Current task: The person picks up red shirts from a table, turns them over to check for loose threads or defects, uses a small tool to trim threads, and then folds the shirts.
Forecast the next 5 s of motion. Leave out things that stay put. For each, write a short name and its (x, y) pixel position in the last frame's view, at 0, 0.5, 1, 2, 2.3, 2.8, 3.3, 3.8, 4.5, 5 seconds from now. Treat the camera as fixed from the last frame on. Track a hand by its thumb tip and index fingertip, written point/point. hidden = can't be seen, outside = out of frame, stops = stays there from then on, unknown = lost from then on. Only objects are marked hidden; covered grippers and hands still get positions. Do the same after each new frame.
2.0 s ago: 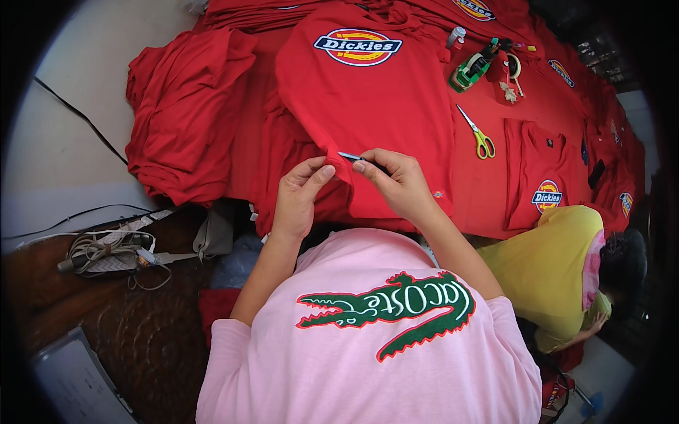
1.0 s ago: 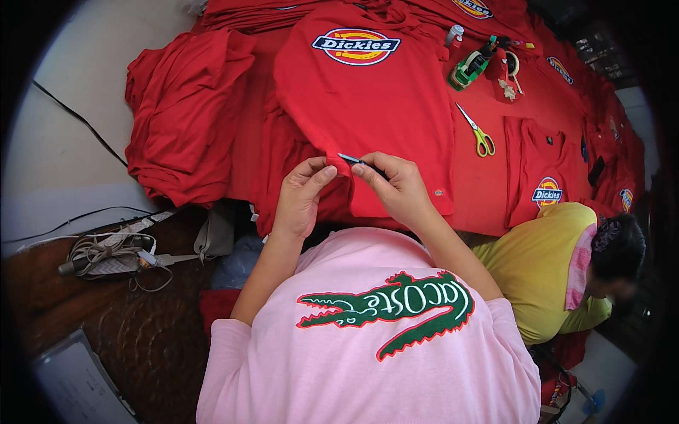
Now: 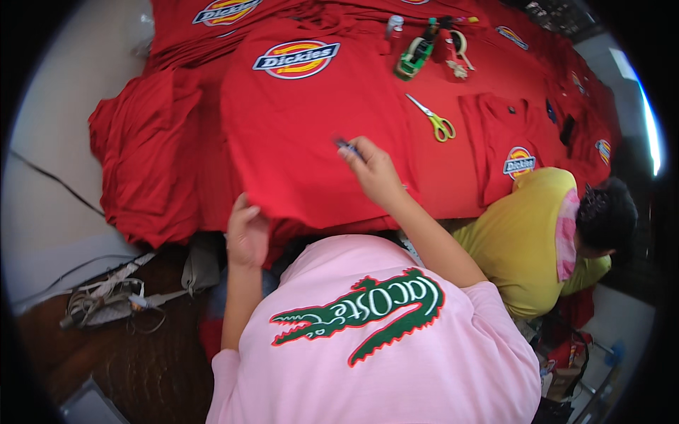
red Dickies sleeveless shirt: (313, 132) (313, 134) (328, 227) (330, 199) (335, 200) (323, 169) (328, 180) (328, 179) (337, 176) (335, 177)
small blue thread snips: (349, 149) (410, 137) (423, 261) (412, 127) (399, 135) (433, 64) (421, 127) (420, 111) (392, 88) (377, 81)
left hand: (251, 212)/(254, 193) (228, 182)/(221, 179) (250, 295)/(247, 296) (265, 143)/(281, 135) (276, 146)/(292, 141) (212, 78)/(216, 79) (252, 87)/(267, 88) (289, 82)/(277, 78) (367, 90)/(366, 80) (358, 94)/(358, 80)
right hand: (346, 150)/(350, 155) (395, 136)/(406, 144) (417, 271)/(425, 272) (409, 108)/(399, 118) (389, 122)/(377, 128) (408, 58)/(409, 59) (421, 130)/(427, 123) (410, 108)/(415, 109) (395, 89)/(394, 91) (366, 80)/(367, 83)

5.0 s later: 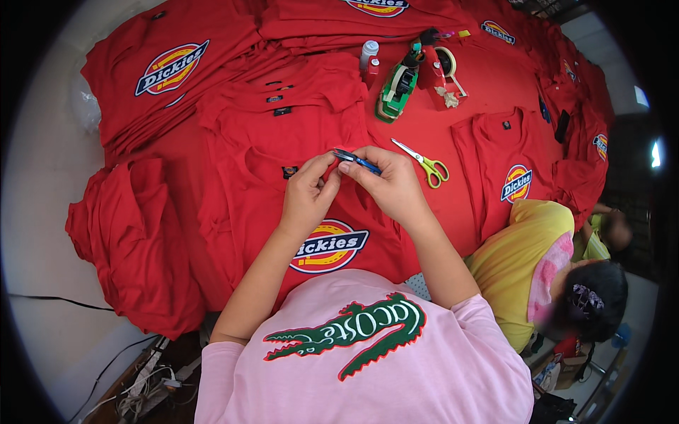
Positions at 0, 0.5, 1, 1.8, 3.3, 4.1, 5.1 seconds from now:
red Dickies sleeveless shirt: (327, 262) (327, 261) (326, 261) (321, 264) (319, 265) (316, 262) (329, 295)
small blue thread snips: (358, 161) (372, 153) (356, 156) (401, 161) hidden hidden (414, 172)
left hand: (338, 173)/(334, 152) (337, 172)/(332, 153) (336, 167)/(334, 147) (213, 169)/(215, 164) (182, 146)/(229, 143) (165, 145)/(221, 138) (302, 350)/(307, 245)
right hand: (344, 167)/(347, 163) (357, 158)/(357, 155) (345, 158)/(344, 158) (392, 157)/(403, 155) (386, 101)/(355, 108) (402, 94)/(359, 100) (341, 338)/(331, 251)

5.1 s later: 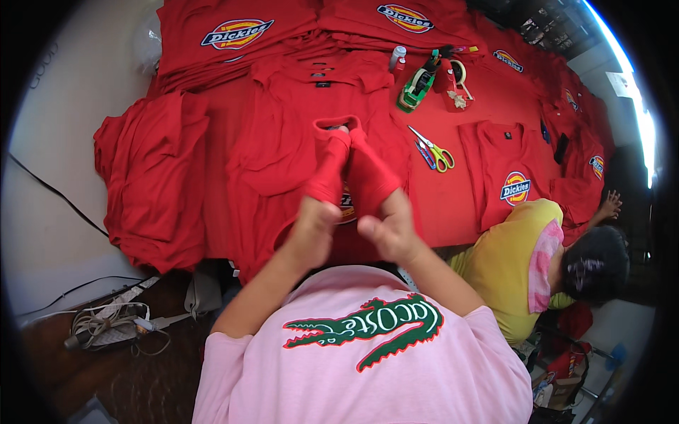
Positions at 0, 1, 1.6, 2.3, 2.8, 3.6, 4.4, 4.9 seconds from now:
red Dickies sleeveless shirt: (345, 217) (329, 227) (334, 235) (332, 234) (330, 208) (327, 158) (353, 164) (350, 171)
left hand: (328, 209)/(342, 144) (280, 198)/(268, 168) (220, 239)/(220, 232) (259, 193)/(251, 186) (224, 161)/(228, 141) (289, 240)/(268, 208) (298, 253)/(302, 245) (331, 210)/(309, 175)
right hand: (361, 224)/(361, 151) (369, 141)/(364, 121) (383, 106)/(382, 111) (396, 171)/(402, 169) (434, 129)/(437, 139) (340, 242)/(340, 236) (438, 233)/(441, 231) (362, 174)/(365, 145)

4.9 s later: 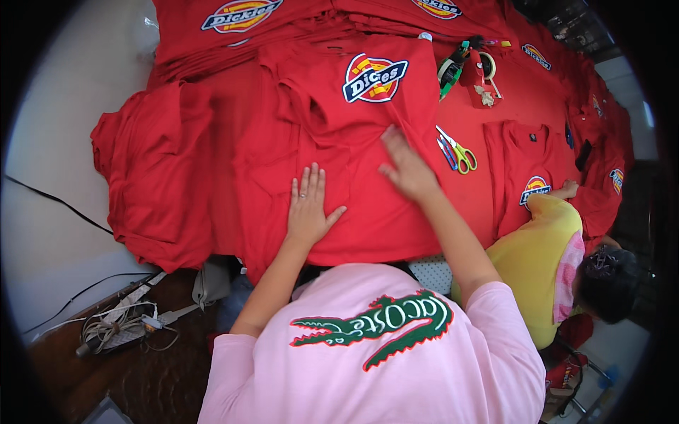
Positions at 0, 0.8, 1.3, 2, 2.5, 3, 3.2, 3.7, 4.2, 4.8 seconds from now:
red Dickies sleeveless shirt: (366, 164) (369, 150) (364, 151) (362, 160) (362, 160) (371, 159) (346, 154) (354, 146) (338, 144) (332, 162)
left hand: (345, 208)/(323, 170) (326, 98)/(318, 101) (308, 95)/(305, 83) (336, 133)/(313, 99) (331, 126)/(313, 97) (327, 87)/(327, 84) (225, 79)/(234, 77) (385, 199)/(405, 175) (232, 203)/(246, 187) (321, 170)/(327, 149)
right hand: (380, 171)/(384, 139) (372, 71)/(378, 79) (379, 79)/(383, 68) (350, 109)/(356, 81) (390, 223)/(392, 198) (433, 228)/(440, 229) (433, 230)/(443, 228) (413, 220)/(423, 214) (359, 244)/(359, 239) (380, 259)/(372, 255)

